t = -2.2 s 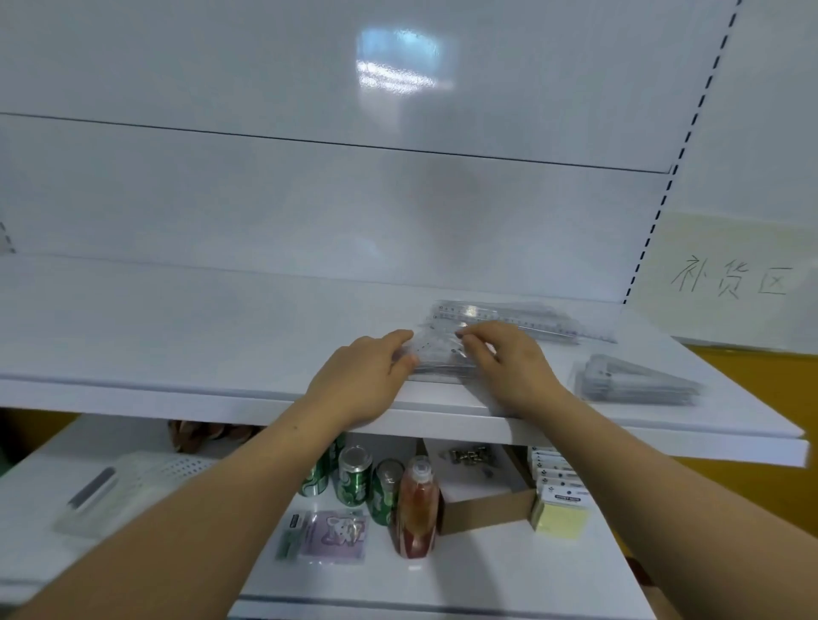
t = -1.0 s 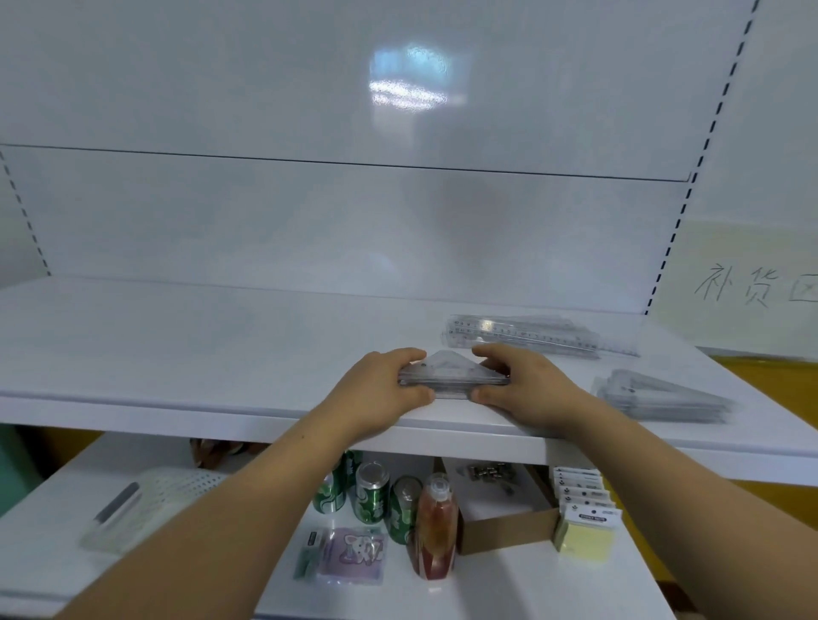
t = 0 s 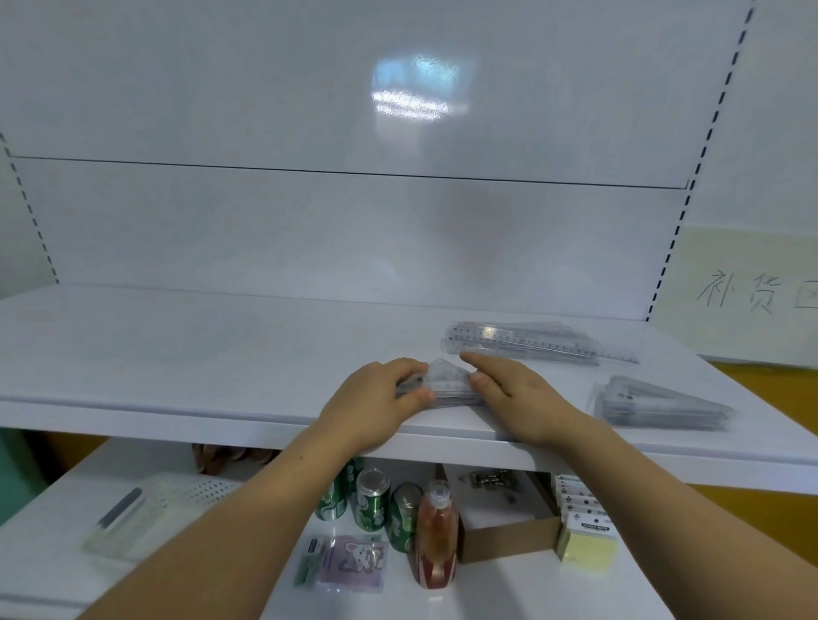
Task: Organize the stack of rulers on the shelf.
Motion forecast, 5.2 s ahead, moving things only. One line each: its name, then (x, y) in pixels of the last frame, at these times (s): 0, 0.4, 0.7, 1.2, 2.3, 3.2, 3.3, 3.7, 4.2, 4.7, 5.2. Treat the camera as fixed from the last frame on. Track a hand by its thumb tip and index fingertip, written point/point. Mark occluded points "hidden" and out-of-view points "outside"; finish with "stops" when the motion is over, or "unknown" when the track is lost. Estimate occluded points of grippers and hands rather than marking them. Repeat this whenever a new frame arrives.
left hand: (434, 386)/(428, 360) (431, 396)/(423, 359) (427, 378)/(424, 362) (426, 398)/(428, 358) (429, 387)/(429, 370) (429, 392)/(428, 365) (427, 391)/(428, 366) (429, 394)/(427, 368) (429, 394)/(427, 362) (407, 394)/(409, 357) (440, 342)/(435, 316)
right hand: (471, 372)/(457, 357) (466, 401)/(456, 357) (463, 404)/(457, 361) (463, 399)/(455, 359) (485, 368)/(465, 369) (483, 369)/(467, 365) (472, 377)/(463, 361) (473, 391)/(466, 362) (475, 380)/(465, 363) (475, 402)/(473, 361) (519, 328)/(531, 289)

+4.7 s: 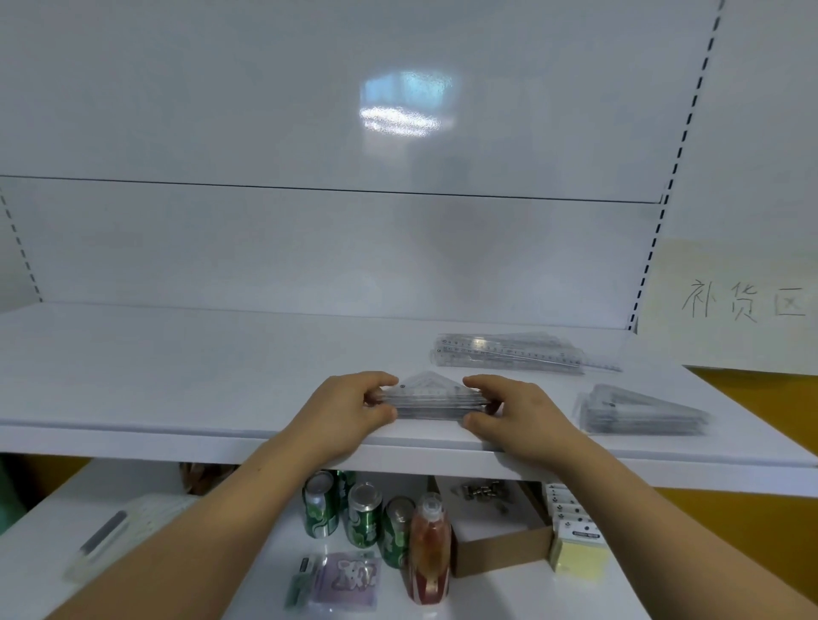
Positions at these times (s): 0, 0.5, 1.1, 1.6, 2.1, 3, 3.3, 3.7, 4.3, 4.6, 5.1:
left hand: (397, 408)/(399, 370) (429, 355)/(423, 329) (478, 368)/(475, 322) (472, 361)/(465, 325) (473, 344)/(469, 322) (466, 342)/(471, 322) (467, 346)/(467, 318) (471, 356)/(471, 325) (470, 353)/(470, 329) (469, 348)/(469, 332) (465, 346)/(464, 322)
right hand: (464, 413)/(462, 373) (505, 340)/(516, 302) (557, 381)/(526, 324) (546, 358)/(535, 321) (541, 338)/(531, 316) (537, 352)/(527, 323) (533, 361)/(522, 318) (535, 355)/(525, 322) stops

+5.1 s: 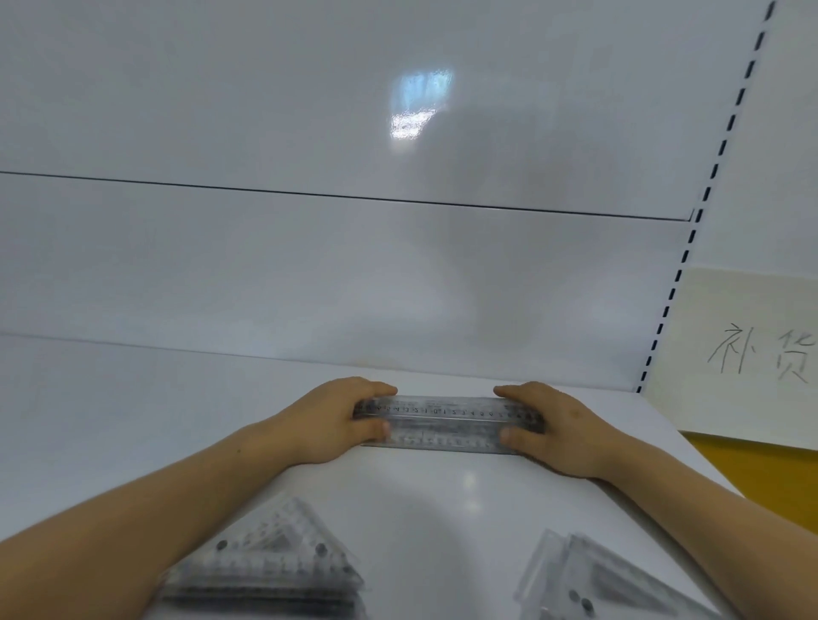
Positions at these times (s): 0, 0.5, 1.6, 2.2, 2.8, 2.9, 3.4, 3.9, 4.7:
left hand: (391, 421)/(399, 382) (390, 423)/(400, 381) (390, 414)/(400, 378) (397, 434)/(407, 380) (398, 403)/(406, 369) (398, 411)/(407, 370) (365, 425)/(380, 384) (366, 396)/(378, 377) (369, 401)/(377, 383)
right hand: (496, 431)/(490, 383) (502, 417)/(495, 379) (505, 435)/(498, 376) (503, 430)/(491, 376) (491, 438)/(487, 371) (492, 442)/(486, 369) (520, 440)/(508, 387) (529, 414)/(512, 383) (514, 411)/(506, 385)

